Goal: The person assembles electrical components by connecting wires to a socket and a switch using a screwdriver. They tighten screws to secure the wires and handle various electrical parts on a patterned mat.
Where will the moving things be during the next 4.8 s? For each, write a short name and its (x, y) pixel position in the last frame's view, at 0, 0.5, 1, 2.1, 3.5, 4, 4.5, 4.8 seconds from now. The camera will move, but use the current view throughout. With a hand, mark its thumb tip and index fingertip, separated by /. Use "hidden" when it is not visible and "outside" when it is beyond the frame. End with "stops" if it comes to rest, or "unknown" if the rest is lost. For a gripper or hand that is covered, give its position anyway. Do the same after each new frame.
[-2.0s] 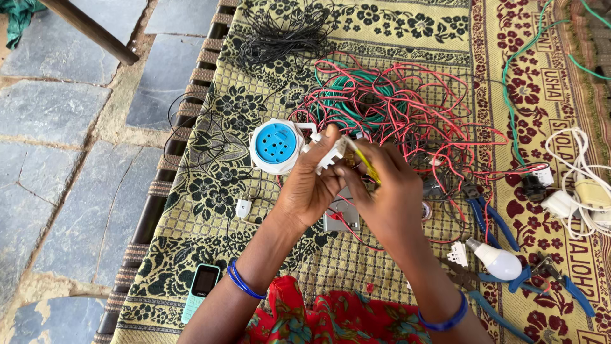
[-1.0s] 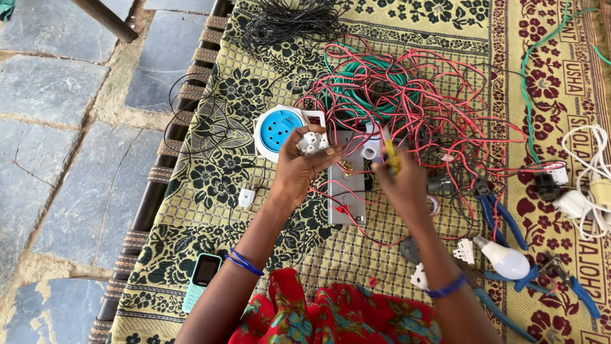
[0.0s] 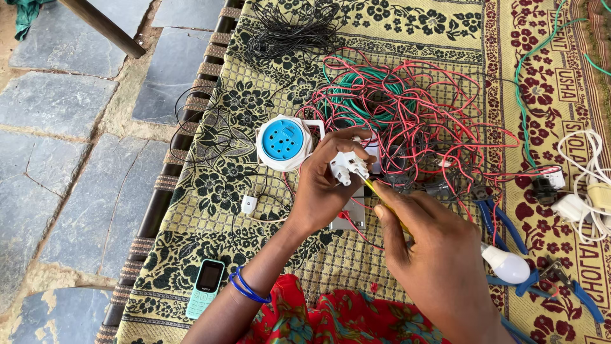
yellow screwdriver: (387, 203) (427, 197) (378, 169) (359, 168) (362, 181) (367, 179) (378, 177) (386, 182)
white socket body: (348, 167) (336, 150) (333, 146) (303, 148) (261, 186) stops
brass socket terminal: hidden hidden (345, 158) (348, 178) (347, 179) (348, 177) (343, 176) (353, 180)
left hand: (366, 181)/(368, 155) (359, 163)/(351, 134) (316, 128)/(352, 141) (293, 134)/(313, 139) (272, 198)/(267, 180) (274, 186)/(266, 165) (338, 181)/(337, 159) (351, 185)/(355, 165)
right hand: (382, 213)/(377, 184) (425, 209)/(427, 182) (352, 171)/(365, 160) (355, 174)/(359, 165) (351, 187)/(357, 176) (355, 187)/(362, 176) (362, 179)/(365, 175) (362, 185)/(361, 179)

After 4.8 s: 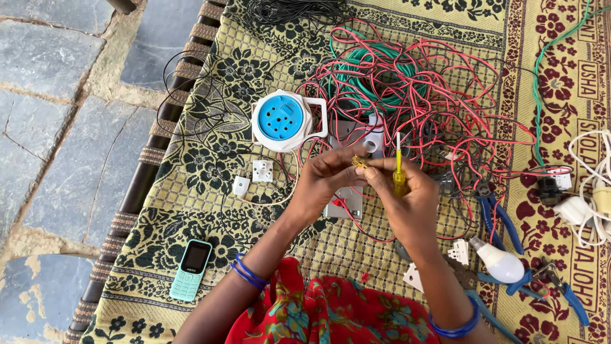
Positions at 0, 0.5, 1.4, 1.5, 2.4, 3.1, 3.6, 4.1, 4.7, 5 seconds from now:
yellow screwdriver: (398, 170) (393, 181) (411, 206) (412, 207) (438, 221) (435, 193) (440, 193) (439, 189) (442, 193) (440, 200)
brass socket terminal: (360, 163) (356, 154) (367, 161) (368, 163) (371, 170) (379, 173) stops
left hand: (358, 170)/(365, 148) (343, 148)/(355, 134) (358, 161)/(367, 146) (361, 166)/(368, 148) (364, 173)/(365, 161) (369, 180)/(370, 162) stops
right hand: (371, 171)/(371, 164) (399, 194)/(394, 173) (409, 215)/(411, 187) (412, 215)/(412, 190) (418, 210)/(427, 204) (389, 189)/(397, 174) (389, 191)/(398, 176) (387, 192)/(398, 173) (394, 191)/(399, 180) (386, 191)/(399, 176)

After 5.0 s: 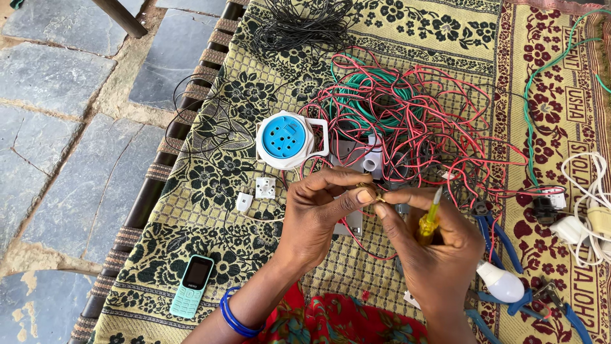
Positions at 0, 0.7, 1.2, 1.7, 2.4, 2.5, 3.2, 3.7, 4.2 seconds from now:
yellow screwdriver: (431, 216) (430, 220) (425, 210) (424, 227) (422, 210) (425, 210) (426, 223) (444, 209) (426, 190)
brass socket terminal: (374, 192) (374, 192) (372, 192) (370, 194) (372, 195) (371, 195) (372, 196) (366, 187) (350, 176)
left hand: (364, 197)/(363, 180) (363, 194)/(364, 178) (362, 195)/(362, 180) (356, 191)/(360, 180) (357, 195)/(358, 185) (358, 195)/(359, 185) (353, 188)/(358, 184) (353, 188)/(356, 182) (336, 179)/(344, 168)
right hand: (381, 207)/(393, 193) (384, 204)/(394, 193) (386, 203)/(389, 194) (378, 207)/(388, 194) (381, 204)/(386, 193) (382, 204)/(386, 195) (380, 211)/(390, 188) (390, 203)/(397, 188) (397, 188)/(399, 179)

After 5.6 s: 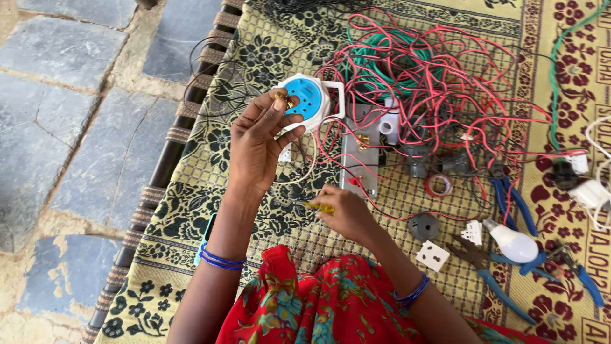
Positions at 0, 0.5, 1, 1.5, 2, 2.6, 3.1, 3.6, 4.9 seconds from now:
yellow screwdriver: (319, 206) (341, 193) (372, 164) (384, 160) (391, 161) (395, 166) (395, 169) (435, 152) (424, 164)
brass socket terminal: (284, 99) (279, 103) (313, 121) (326, 128) (335, 134) (341, 140) (345, 146) (344, 146) (354, 151)
short black wire: (286, 202) (312, 195) (332, 159) (341, 156) (351, 179) (356, 178) (359, 182) (373, 144) (363, 169)
left hand: (277, 103)/(283, 95) (269, 103)/(277, 99) (305, 127)/(312, 111) (321, 139)/(330, 119) (328, 146)/(340, 125) (340, 152)/(336, 120) (335, 137)/(339, 123) (336, 140)/(329, 131) (353, 149)/(347, 142)
right hand: (315, 214)/(309, 204) (317, 195)/(316, 190) (336, 164)/(340, 156) (348, 163)/(350, 152) (354, 164)/(354, 156) (360, 167)/(363, 163) (360, 166)/(365, 159) (404, 149)/(404, 143) (384, 165)/(387, 154)

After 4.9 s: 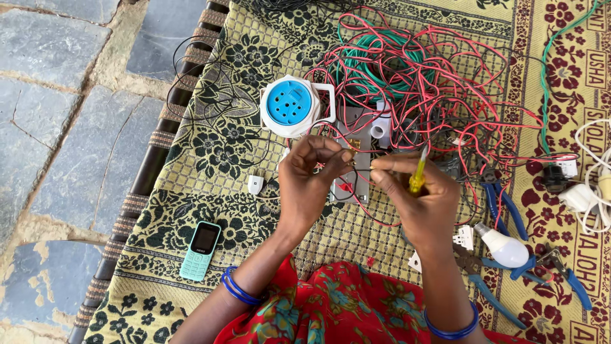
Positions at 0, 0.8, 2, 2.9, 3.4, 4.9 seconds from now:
yellow screwdriver: (419, 174) (393, 188) (395, 186) (392, 185) (393, 193) (415, 190)
brass socket terminal: (347, 159) (362, 170) (363, 169) (363, 169) (365, 170) (370, 174)
short black wire: (356, 178) (352, 187) (357, 186) (356, 186) (357, 185) (323, 250)
left hand: (346, 156)/(340, 149) (354, 166)/(352, 159) (353, 167)/(355, 158) (355, 168)/(357, 159) (354, 170)/(358, 158) (362, 182)/(368, 168)

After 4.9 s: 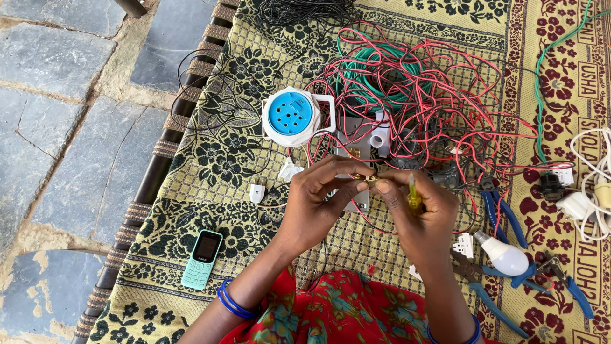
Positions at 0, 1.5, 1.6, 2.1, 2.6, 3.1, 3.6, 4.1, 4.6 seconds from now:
yellow screwdriver: (413, 195) (391, 215) (392, 215) (395, 219) (390, 224) (389, 224) (361, 143) (347, 146) (349, 137)
brass socket terminal: (369, 180) (301, 125) (304, 127) (312, 129) (315, 138) (316, 141) (325, 152) (326, 158) (328, 159)
short black wire: (325, 254) (349, 165) (349, 166) (353, 167) (354, 169) (352, 173) (345, 181) stops
left hand: (363, 187)/(368, 174) (290, 129)/(306, 124) (292, 132)/(308, 123) (301, 136)/(318, 125) (300, 134)/(319, 134) (304, 134)/(313, 138) (314, 143)/(325, 145) (319, 146)/(330, 143) (322, 147)/(334, 143)
right hand: (382, 185)/(383, 180) (359, 201)/(363, 172) (358, 202)/(363, 172) (363, 201)/(368, 173) (365, 201)/(371, 173) (364, 204)/(368, 178) (340, 146)/(332, 129) (345, 154)/(339, 132) (343, 148)/(351, 135)

